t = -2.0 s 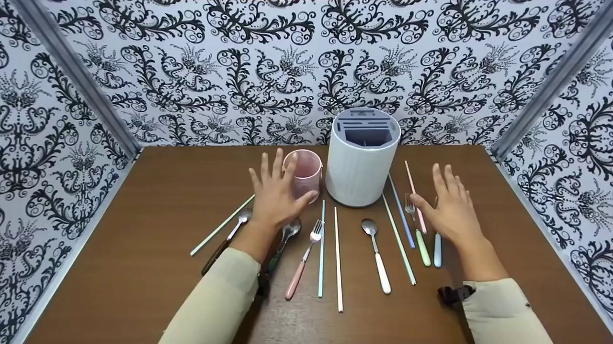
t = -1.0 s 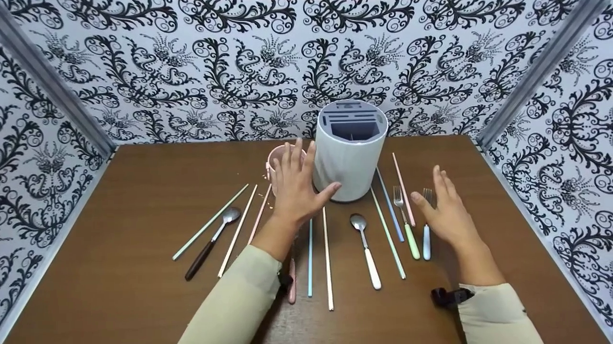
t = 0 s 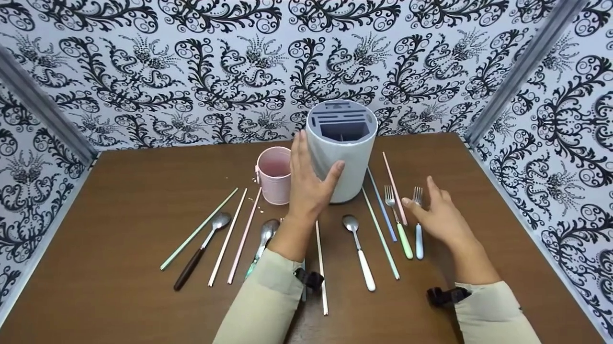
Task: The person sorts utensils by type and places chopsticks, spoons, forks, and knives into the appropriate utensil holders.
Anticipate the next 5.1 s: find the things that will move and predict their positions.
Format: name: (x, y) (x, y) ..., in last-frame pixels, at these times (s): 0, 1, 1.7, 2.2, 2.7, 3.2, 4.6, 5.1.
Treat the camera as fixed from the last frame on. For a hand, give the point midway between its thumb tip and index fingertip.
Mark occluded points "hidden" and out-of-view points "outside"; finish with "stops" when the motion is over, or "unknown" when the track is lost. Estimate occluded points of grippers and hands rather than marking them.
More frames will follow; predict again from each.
blue-handled fork: (419, 226) (418, 225) (416, 225) (416, 225) (417, 227) (420, 229) (415, 207) (415, 199)
right hand: (420, 189) (416, 225) (418, 230) (417, 231) (418, 230) (422, 224) (418, 206) (417, 199)

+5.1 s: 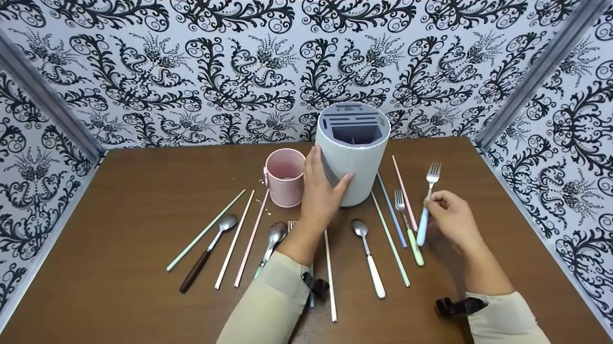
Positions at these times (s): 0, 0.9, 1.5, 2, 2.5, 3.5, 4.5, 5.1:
blue-handled fork: (427, 204) (427, 174) (425, 144) (429, 120) (431, 107) (401, 114) (390, 122) (370, 125)
right hand: (428, 204) (426, 176) (423, 145) (428, 120) (428, 108) (400, 120) (392, 123) (391, 124)

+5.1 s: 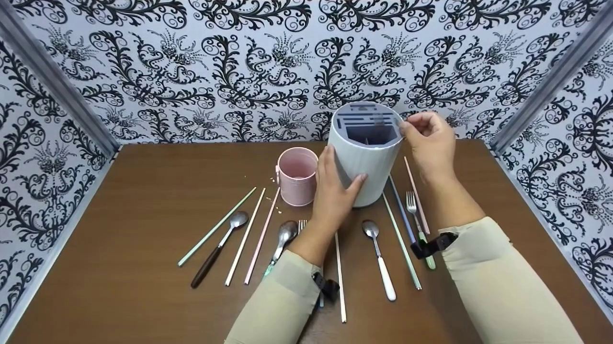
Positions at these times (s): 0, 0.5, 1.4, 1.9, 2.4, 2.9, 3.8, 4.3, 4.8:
right hand: (406, 124) (408, 125) (418, 148) (424, 168) (423, 178) (425, 181) (426, 193) (423, 203) (424, 211)

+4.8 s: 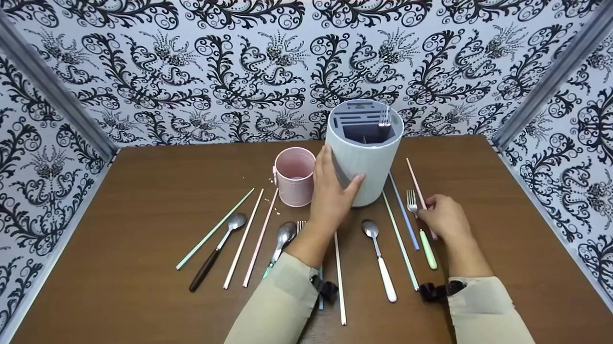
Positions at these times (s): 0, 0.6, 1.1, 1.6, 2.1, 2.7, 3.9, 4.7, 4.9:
pink chopstick: (420, 198) (423, 199) (423, 195) (426, 185) (434, 170) (439, 166) (436, 91) (391, 78) (376, 87)
right hand: (425, 210) (425, 211) (427, 206) (428, 197) (427, 184) (433, 178) (416, 111) (377, 109) (371, 115)

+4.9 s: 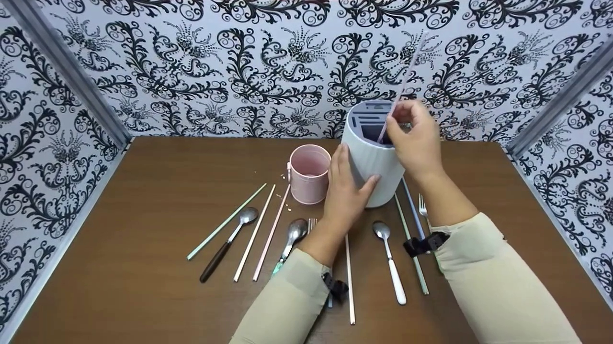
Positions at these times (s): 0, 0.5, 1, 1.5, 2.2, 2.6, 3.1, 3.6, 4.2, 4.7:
pink chopstick: (400, 88) (387, 94) (364, 114) stops
right hand: (391, 116) (382, 124) (380, 126) (381, 127) (397, 139) (409, 156) (422, 180) (424, 190) (428, 198) (433, 214)

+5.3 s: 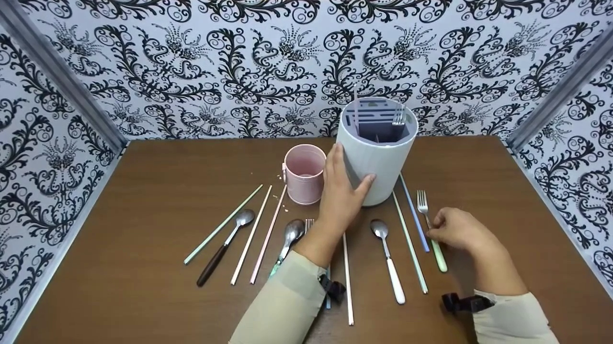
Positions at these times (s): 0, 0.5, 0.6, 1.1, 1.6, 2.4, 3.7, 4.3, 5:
green-handled fork: (431, 231) (432, 231) (433, 231) (435, 230) (442, 220) (443, 198) (455, 142) (450, 112) (424, 114)
right hand: (434, 235) (433, 236) (433, 236) (435, 235) (437, 226) (440, 201) (454, 140) (454, 106) (422, 122)

